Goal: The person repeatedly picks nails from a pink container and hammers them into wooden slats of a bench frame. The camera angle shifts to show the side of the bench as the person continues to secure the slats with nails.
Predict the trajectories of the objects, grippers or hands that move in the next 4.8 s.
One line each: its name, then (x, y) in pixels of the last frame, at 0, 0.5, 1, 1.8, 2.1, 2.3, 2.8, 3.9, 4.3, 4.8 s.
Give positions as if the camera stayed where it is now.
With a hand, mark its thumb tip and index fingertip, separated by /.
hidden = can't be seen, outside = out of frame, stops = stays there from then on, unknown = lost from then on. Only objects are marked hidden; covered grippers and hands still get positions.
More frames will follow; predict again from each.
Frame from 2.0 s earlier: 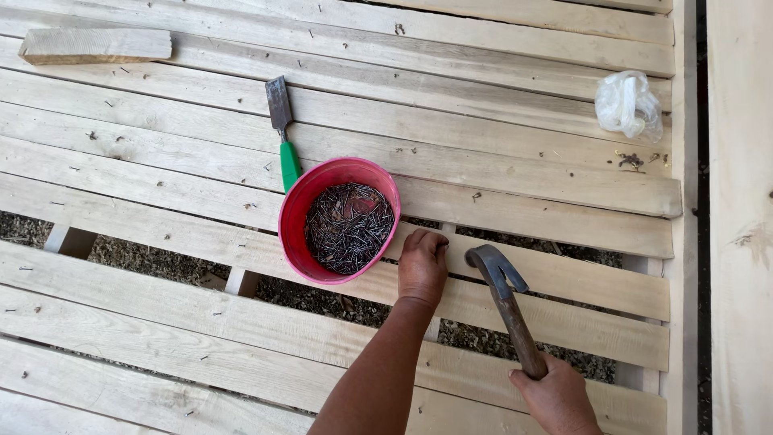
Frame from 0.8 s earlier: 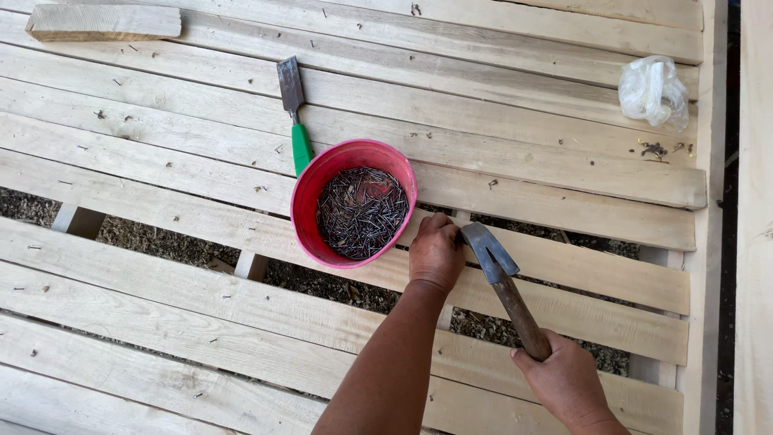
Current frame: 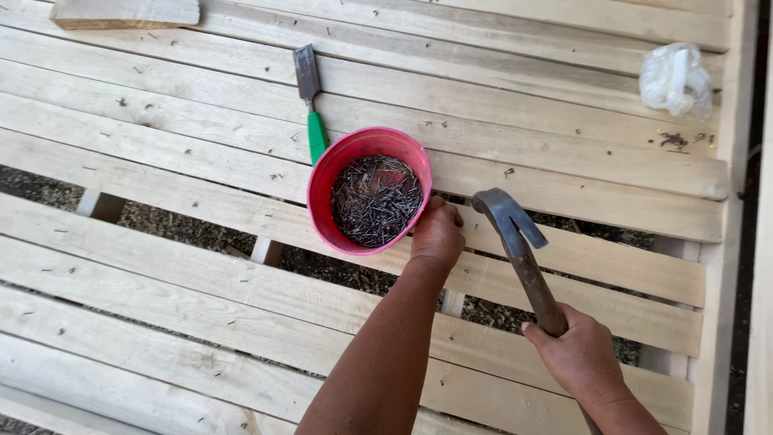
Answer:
claw hammer with wooden handle: (531, 278) (545, 281) (521, 270) (556, 252) (564, 248) (567, 251) (576, 253) (550, 285) (533, 284) (548, 289)
small metal nail: hidden hidden hidden hidden (403, 189) (406, 194) (517, 179) (487, 213) (477, 211) hidden
left hand: (452, 235)/(458, 225) (471, 204)/(473, 198) (390, 195)/(396, 180) (386, 191)/(400, 179) (399, 189)/(402, 184) (401, 194)/(401, 190) (512, 173)/(511, 172) (484, 216)/(486, 213) (476, 215)/(476, 216) (458, 220)/(464, 218)
right hand: (526, 327)/(542, 329) (534, 329)/(550, 337) (519, 322)/(535, 329) (534, 286)/(551, 299) (542, 282)/(558, 295) (544, 284)/(555, 296) (551, 286)/(566, 302) (532, 327)/(548, 345) (528, 334)/(541, 335) (535, 326)/(548, 331)

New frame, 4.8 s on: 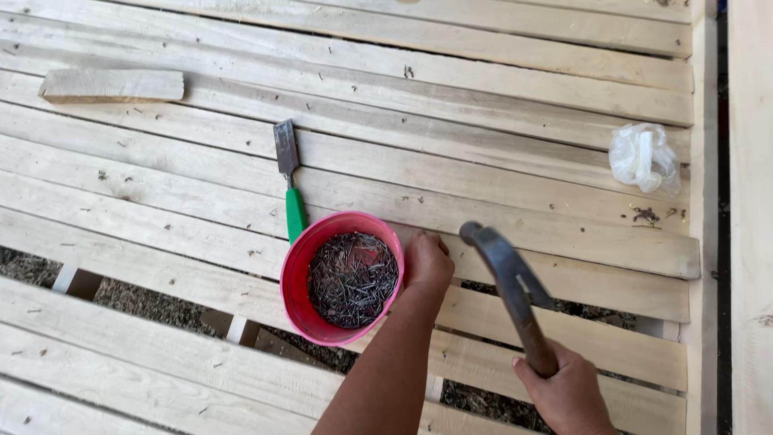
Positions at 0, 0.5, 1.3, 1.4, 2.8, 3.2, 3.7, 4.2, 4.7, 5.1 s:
claw hammer with wooden handle: (525, 324) (508, 320) (523, 299) (522, 299) (529, 300) (528, 301) (529, 299) (531, 300) (525, 307) (519, 310)
small metal nail: hidden hidden hidden hidden hidden hidden (386, 248) (384, 248) (388, 232) (463, 208)
left hand: (440, 259)/(446, 257) (443, 260)/(447, 257) (443, 260)/(446, 252) (446, 261)/(448, 250) (386, 244)/(384, 245) (393, 281)/(391, 253) (385, 257)/(384, 246) (381, 243)/(380, 237) (387, 239)/(386, 234) (463, 204)/(466, 202)
right hand: (515, 361)/(528, 364) (514, 370)/(525, 368) (513, 337)/(518, 340) (510, 333)/(515, 338) (519, 335)/(527, 351) (519, 336)/(527, 353) (521, 337)/(528, 353) (522, 339)/(531, 354) (517, 342)/(524, 353) (510, 347)/(516, 351)

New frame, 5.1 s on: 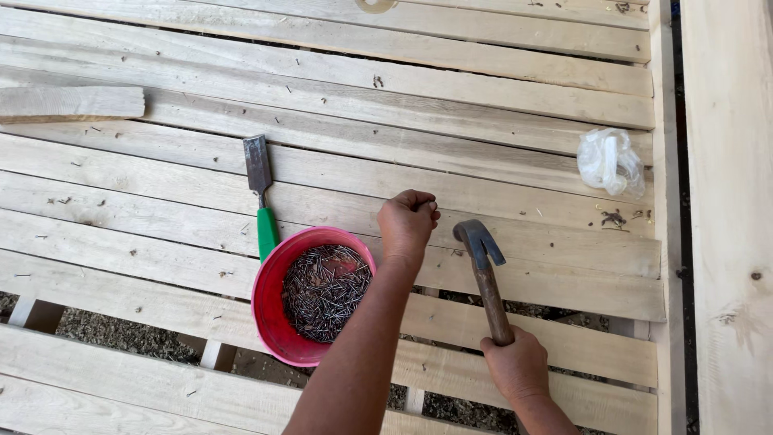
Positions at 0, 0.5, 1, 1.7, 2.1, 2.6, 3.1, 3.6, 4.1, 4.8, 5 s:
claw hammer with wooden handle: (493, 304) (486, 303) (482, 311) (482, 311) (487, 308) (480, 303) (484, 302) (489, 306) (480, 288) (499, 289) (481, 284)
small metal nail: (432, 207) (429, 228) (432, 235) (432, 233) (435, 233) (434, 234) hidden hidden hidden hidden hidden
left hand: (432, 202)/(435, 200) (430, 227)/(429, 223) (433, 232)/(431, 230) (431, 235)/(431, 232) (433, 235)/(433, 234) (432, 235)/(432, 235) (434, 240)/(428, 221) (417, 261)/(410, 228) (420, 257)/(414, 225) (424, 258)/(417, 228) (428, 258)/(420, 228)
right hand: (485, 341)/(491, 345) (478, 346)/(487, 349) (477, 352)/(484, 361) (473, 353)/(482, 360) (471, 349)/(482, 355) (473, 347)/(482, 347) (478, 342)/(484, 343) (477, 338)/(487, 349) (476, 328)/(489, 334) (482, 328)/(493, 336) (475, 320)/(486, 330)

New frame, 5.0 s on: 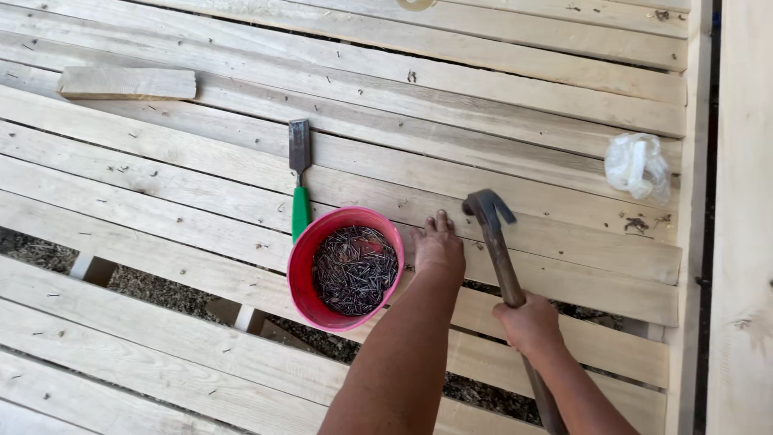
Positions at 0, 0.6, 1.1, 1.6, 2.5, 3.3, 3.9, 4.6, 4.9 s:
claw hammer with wooden handle: (507, 278) (503, 295) (511, 297) (524, 307) (527, 297) (531, 289) (539, 307) (530, 312) (536, 301)
left hand: (455, 248)/(449, 219) (450, 245)/(448, 216) (454, 248)/(452, 219) (445, 245)/(447, 219) (439, 230)/(432, 212) (447, 234)/(444, 225) stops
right hand: (499, 312)/(509, 323) (499, 340)/(510, 349) (503, 337)/(510, 342) (529, 341)/(539, 338) (542, 329)/(548, 319) (535, 324)/(538, 311) (514, 341)/(517, 346) (539, 353)/(545, 341) (541, 342)/(548, 334)

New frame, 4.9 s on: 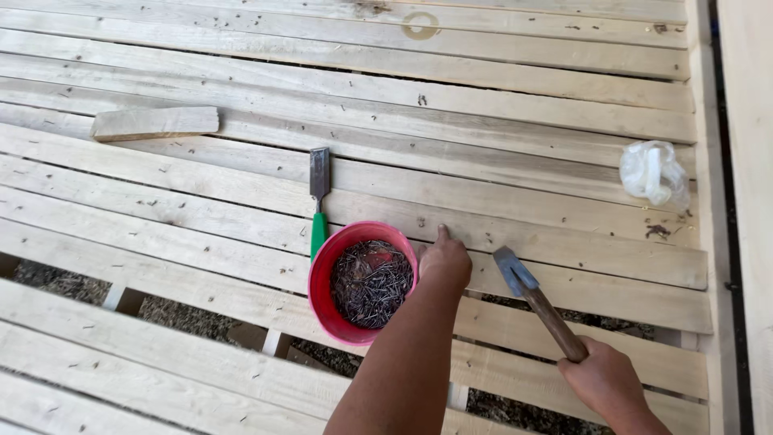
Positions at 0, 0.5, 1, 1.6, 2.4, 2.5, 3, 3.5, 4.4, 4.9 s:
claw hammer with wooden handle: (550, 318) (539, 315) (591, 276) (584, 291) (543, 307) (543, 307) (536, 271) (527, 276) (527, 282) (527, 275)
small metal nail: hidden hidden hidden hidden hidden hidden (420, 193) (476, 211) stops
left hand: (458, 257)/(455, 244) (444, 238)/(456, 225) (397, 261)/(399, 253) (401, 257)/(399, 254) (391, 248)/(389, 243) (388, 250)/(387, 248) (420, 190)/(419, 187) (481, 211)/(478, 208) stops
right hand: (558, 360)/(564, 351) (532, 354)/(541, 357) (562, 308)/(567, 313) (561, 319)/(567, 326) (529, 344)/(536, 352) (528, 342)/(536, 350) (519, 301)/(526, 310) (515, 310)/(522, 322) (516, 319)/(523, 323) (519, 315)/(530, 322)

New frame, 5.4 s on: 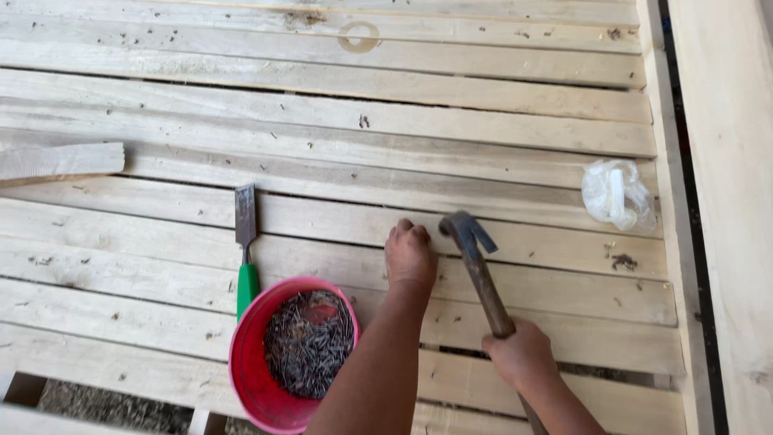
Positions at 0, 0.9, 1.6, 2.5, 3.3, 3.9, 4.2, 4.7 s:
claw hammer with wooden handle: (489, 297) (487, 294) (496, 281) (500, 278) (500, 281) (517, 253) (513, 256) (506, 259)
small metal nail: hidden hidden hidden hidden (310, 278) (419, 192) (435, 195) (440, 200)
left hand: (422, 242)/(427, 242) (426, 241)/(430, 239) (332, 279)/(332, 279) (342, 297)/(342, 290) (308, 278)/(306, 271) (420, 188)/(420, 184) (435, 195)/(435, 193) (439, 197)/(439, 198)
right hand: (485, 339)/(495, 341) (486, 335)/(493, 341) (490, 315)/(495, 324) (493, 313)/(498, 323) (488, 312)/(496, 320) (501, 277)/(509, 287) (501, 286)/(512, 296) (499, 294)/(509, 303)

